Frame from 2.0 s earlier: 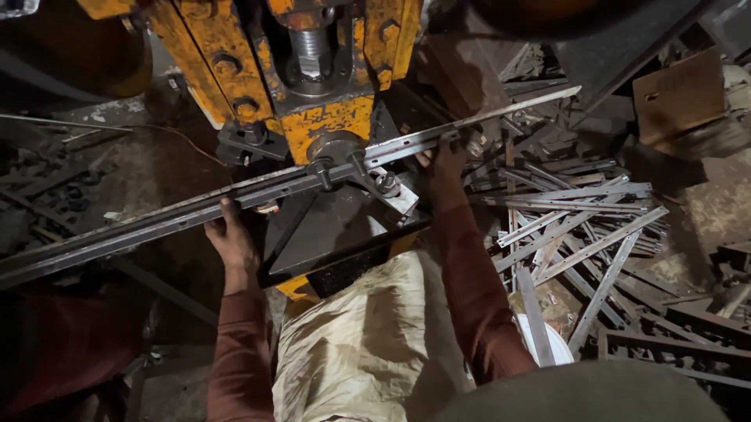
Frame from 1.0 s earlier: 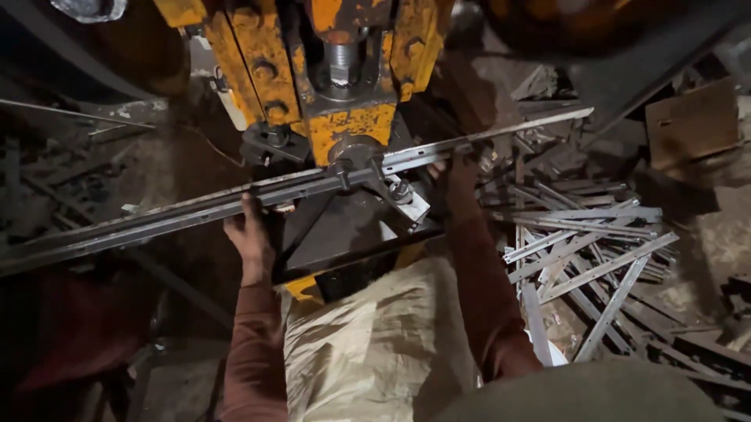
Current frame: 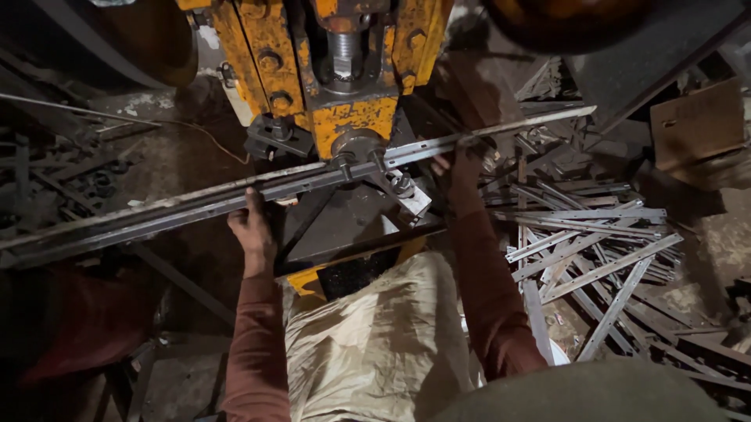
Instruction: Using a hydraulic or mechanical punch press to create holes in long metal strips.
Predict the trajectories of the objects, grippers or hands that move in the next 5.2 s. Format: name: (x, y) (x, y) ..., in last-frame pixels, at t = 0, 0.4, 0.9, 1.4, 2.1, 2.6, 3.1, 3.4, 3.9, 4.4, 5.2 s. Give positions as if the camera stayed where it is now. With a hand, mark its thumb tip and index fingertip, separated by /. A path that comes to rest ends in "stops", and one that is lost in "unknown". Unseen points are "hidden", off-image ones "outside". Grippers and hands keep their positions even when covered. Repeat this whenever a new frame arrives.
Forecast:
long metal angle strip: (256, 197) (281, 184) (333, 180) (348, 182) (351, 180) (321, 177) (319, 178) (323, 176) (321, 189) (318, 178) (321, 178)
left hand: (250, 187)/(264, 196) (247, 189)/(245, 185) (236, 202)/(251, 209) (243, 210)/(250, 217) (247, 203)/(249, 214) (244, 191)/(255, 195) (244, 191)/(255, 200) (247, 190)/(257, 205) (245, 198)/(254, 203) (242, 191)/(254, 202) (242, 188)/(257, 195)
right hand: (460, 139)/(456, 140) (488, 144)/(474, 136) (518, 122)/(513, 120) (523, 123)/(517, 129) (532, 124)/(528, 127) (527, 122)/(527, 121) (523, 120)/(521, 127) (525, 119)/(525, 123) (526, 133)/(530, 133) (519, 122)/(515, 129) (514, 125)/(505, 132)

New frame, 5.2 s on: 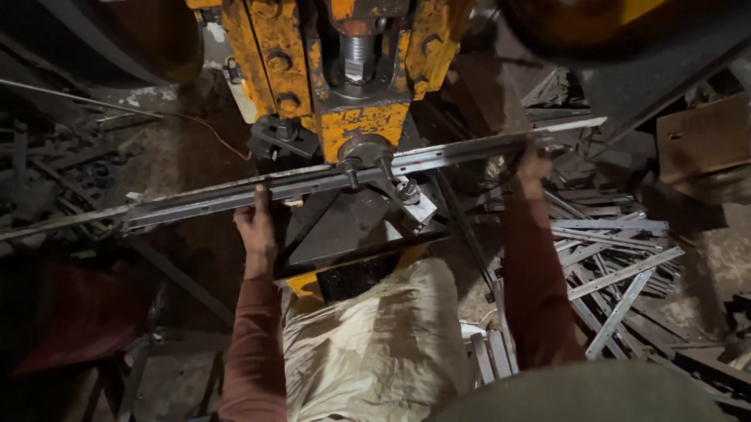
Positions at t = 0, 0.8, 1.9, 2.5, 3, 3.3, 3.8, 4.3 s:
long metal angle strip: (334, 178) (431, 164) (435, 160) (432, 159) (433, 159) (434, 159) (432, 171) (427, 165)
left hand: (259, 186)/(272, 193) (262, 192)/(265, 194) (268, 187)/(274, 193) (266, 188)/(272, 193) (268, 188)/(274, 192) (267, 188)/(275, 192) (264, 203)/(256, 201) (260, 199)/(244, 193)
right hand: (527, 133)/(517, 140) (529, 139)/(530, 138) (535, 140)/(538, 134) (531, 137)/(545, 138) (532, 139)/(555, 145) (534, 140)/(548, 139) (533, 148)/(535, 145) (525, 140)/(528, 136)

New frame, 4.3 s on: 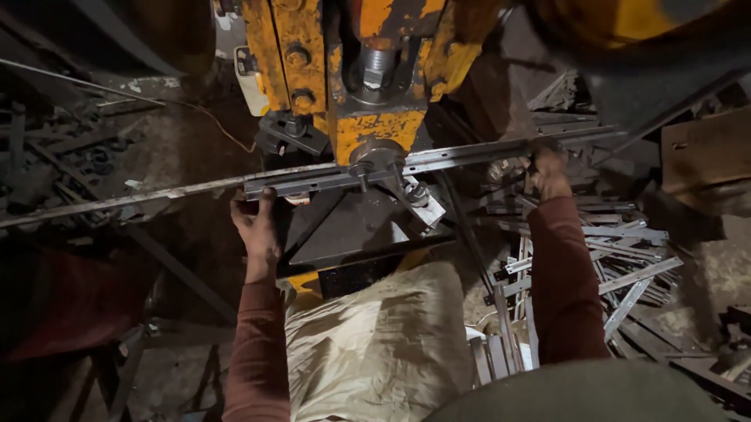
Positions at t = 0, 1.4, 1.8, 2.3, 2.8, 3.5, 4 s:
long metal angle strip: (434, 161) (435, 161) (492, 155) (508, 149) stops
left hand: (267, 189)/(251, 182) (268, 182)/(272, 189) (356, 208)/(346, 185) (374, 206)/(372, 171) (371, 210)/(373, 172) stops
right hand: (531, 139)/(535, 135) (463, 152)/(466, 153) (524, 149)/(526, 155) (537, 144)/(542, 147) (539, 144)/(550, 146) stops

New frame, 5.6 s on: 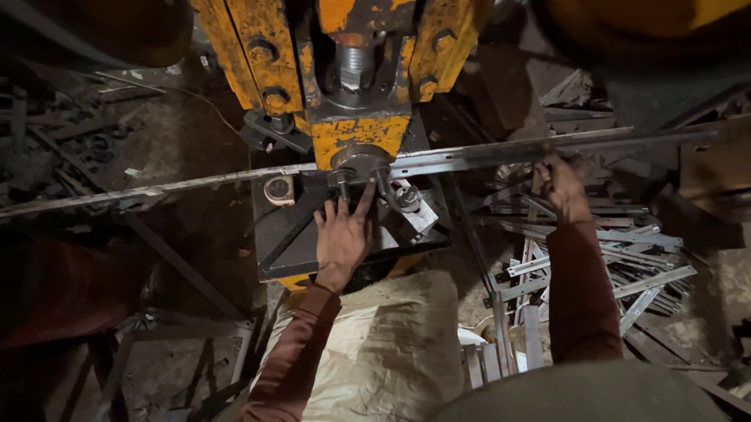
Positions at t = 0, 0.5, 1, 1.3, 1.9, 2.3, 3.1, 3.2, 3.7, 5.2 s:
long metal angle strip: (514, 152) (514, 165) (596, 160) (654, 178) (699, 235) (549, 270) outside outside outside hidden
left hand: (366, 220)/(370, 179) (369, 223)/(370, 182) (369, 220)/(364, 203) (357, 229)/(355, 219) (355, 302)/(352, 281) (380, 323)/(381, 291) outside outside outside (272, 334)/(266, 330)
right hand: (544, 146)/(546, 151) (541, 156)/(537, 165) (626, 157)/(655, 147) (728, 183)/(741, 175) outside (495, 272)/(539, 252) (250, 420)/(242, 394) (263, 407)/(255, 385) (284, 371)/(277, 357) (525, 394)/(533, 393)

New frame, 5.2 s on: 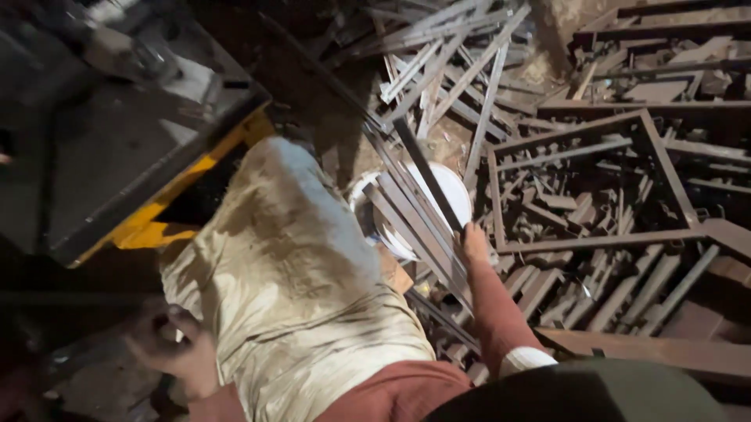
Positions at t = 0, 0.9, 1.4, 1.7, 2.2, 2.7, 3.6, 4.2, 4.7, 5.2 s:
long metal angle strip: (460, 232) (121, 354) outside outside outside outside outside outside outside outside
left hand: (167, 309)/(157, 309) (273, 286)/(271, 271) (0, 335)/outside outside outside outside outside outside outside outside
right hand: (458, 231)/(464, 227) (199, 335)/(194, 332) (210, 236)/(187, 203) (125, 210)/(92, 158) (105, 193)/(80, 126) (100, 193)/(79, 130) (95, 187)/(74, 128) stops

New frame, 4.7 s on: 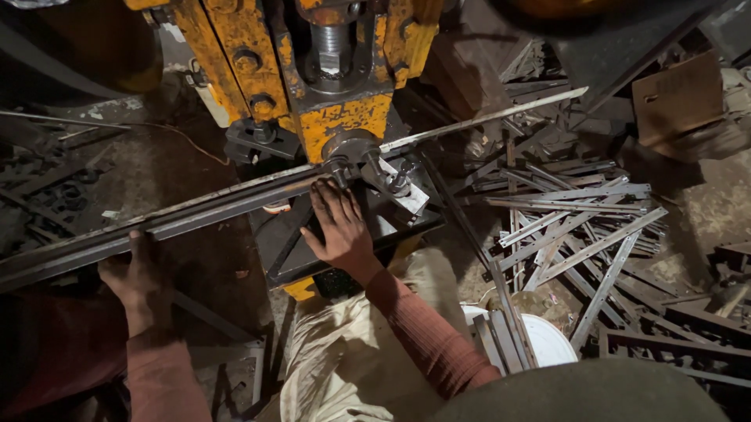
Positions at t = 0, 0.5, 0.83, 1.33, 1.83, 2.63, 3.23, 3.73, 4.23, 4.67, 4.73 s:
long metal angle strip: (143, 232) (142, 232) (134, 229) (133, 235) (151, 289) (180, 228) (179, 225) (177, 223) (177, 220) (171, 226) (170, 222)
left hand: (139, 228)/(128, 225) (140, 230)/(122, 229) (137, 228)/(133, 234) (132, 226)/(120, 221) (124, 263)/(137, 242) (190, 215)/(173, 209) (187, 216)/(177, 211) (189, 215)/(178, 209) (186, 214)/(181, 212) stops
right hand: (304, 227)/(314, 186) (302, 229)/(313, 189) (301, 228)/(312, 186) (304, 230)/(315, 190) (303, 231)/(318, 192) (331, 213)/(356, 175) (331, 214)/(355, 174) (331, 214)/(354, 172) (332, 213)/(353, 171) stops

